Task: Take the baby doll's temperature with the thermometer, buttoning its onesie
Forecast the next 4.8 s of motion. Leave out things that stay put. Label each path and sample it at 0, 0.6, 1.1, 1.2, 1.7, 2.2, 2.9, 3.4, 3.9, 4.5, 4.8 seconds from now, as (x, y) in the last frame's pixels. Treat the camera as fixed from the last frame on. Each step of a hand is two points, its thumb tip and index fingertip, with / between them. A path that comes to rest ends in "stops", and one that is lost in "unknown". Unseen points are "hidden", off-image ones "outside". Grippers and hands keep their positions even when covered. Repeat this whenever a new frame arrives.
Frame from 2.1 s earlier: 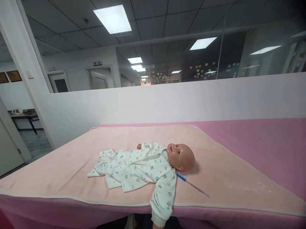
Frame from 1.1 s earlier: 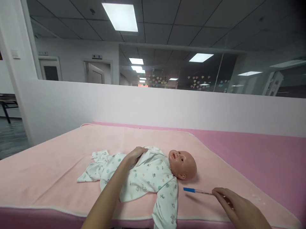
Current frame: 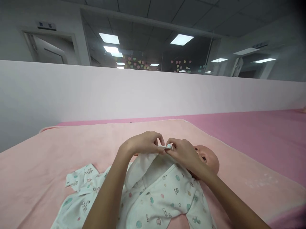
white patterned baby onesie: (155, 188) (158, 183) (158, 183) (158, 183) (158, 183) (158, 183) (158, 183) (158, 183) (168, 191) (160, 192) (160, 196)
left hand: (166, 153)/(163, 148) (162, 144)/(157, 147) (163, 144)/(157, 152) (164, 144)/(156, 153) (164, 145)/(156, 154) (163, 146)/(154, 155) (163, 146)/(153, 153) (163, 146)/(155, 156) (186, 148)/(183, 152) (175, 140)/(176, 141) (172, 136)/(170, 137)
right hand: (168, 149)/(170, 151) (202, 136)/(200, 139) (200, 138)/(194, 144) (200, 137)/(195, 142) (199, 140)/(196, 142) (201, 140)/(196, 141) (203, 141)/(197, 142) (205, 140)/(200, 139) (201, 144)/(196, 145) (192, 151)/(188, 155) (170, 152)/(167, 147)

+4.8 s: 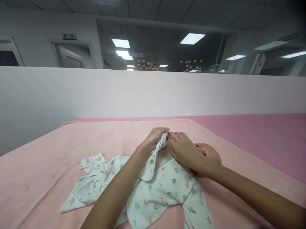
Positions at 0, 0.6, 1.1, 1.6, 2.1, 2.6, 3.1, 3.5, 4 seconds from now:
glass thermometer with blue end: hidden (196, 120) (185, 114) (175, 121) (181, 124) (223, 190) (221, 187) (222, 186) (223, 184)
white patterned baby onesie: (155, 181) (159, 179) (159, 185) (157, 186) (157, 183) (158, 180) (161, 178) stops
left hand: (172, 131)/(170, 132) (174, 135)/(175, 138) (188, 171)/(182, 165) (183, 167)/(184, 164) (182, 161)/(182, 160) (178, 153)/(181, 155) (175, 155)/(183, 159) (177, 155)/(180, 155) (173, 147)/(177, 150)
right hand: (170, 146)/(168, 142) (211, 110)/(214, 124) (205, 109)/(201, 116) (192, 116)/(189, 120) (202, 119)/(195, 123) (244, 184)/(236, 186) (233, 182)/(240, 193) (196, 164)/(194, 164) (190, 160)/(184, 157)

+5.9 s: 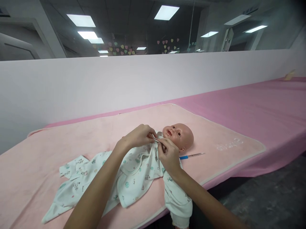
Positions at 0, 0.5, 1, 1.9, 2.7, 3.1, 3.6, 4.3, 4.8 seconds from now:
white patterned baby onesie: (141, 165) (141, 166) (140, 166) (140, 167) (138, 169) stops
left hand: (155, 142)/(158, 141) (153, 141)/(155, 144) (156, 142)/(155, 144) (155, 142)/(157, 138) (151, 158)/(150, 155) (149, 158)/(148, 155) (145, 156)/(146, 153) (147, 156)/(149, 155) (151, 160)/(142, 158)
right hand: (161, 143)/(154, 140) (161, 142)/(156, 140) (160, 143)/(157, 141) (160, 141)/(158, 142) (160, 157)/(150, 153) (159, 157)/(152, 153) (158, 163)/(155, 163) (155, 156)/(148, 154) (157, 153)/(152, 153)

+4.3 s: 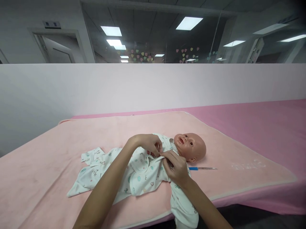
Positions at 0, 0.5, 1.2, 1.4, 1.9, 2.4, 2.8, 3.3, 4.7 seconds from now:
white patterned baby onesie: (148, 167) (148, 168) (150, 176) (153, 176) (153, 170) stops
left hand: (158, 157)/(160, 157) (162, 162)/(154, 158) (160, 178)/(158, 178) (146, 172)/(154, 172) (156, 152)/(155, 158) (161, 153)/(160, 156) (163, 151)/(160, 156) (163, 152)/(159, 157) (157, 155)/(157, 158)
right hand: (166, 159)/(160, 156) (168, 157)/(163, 156) (169, 158)/(166, 160) (167, 158)/(163, 156) (170, 159)/(162, 157) (167, 156)/(162, 153) (166, 155)/(162, 151) (167, 155)/(163, 153) (166, 154)/(164, 155)

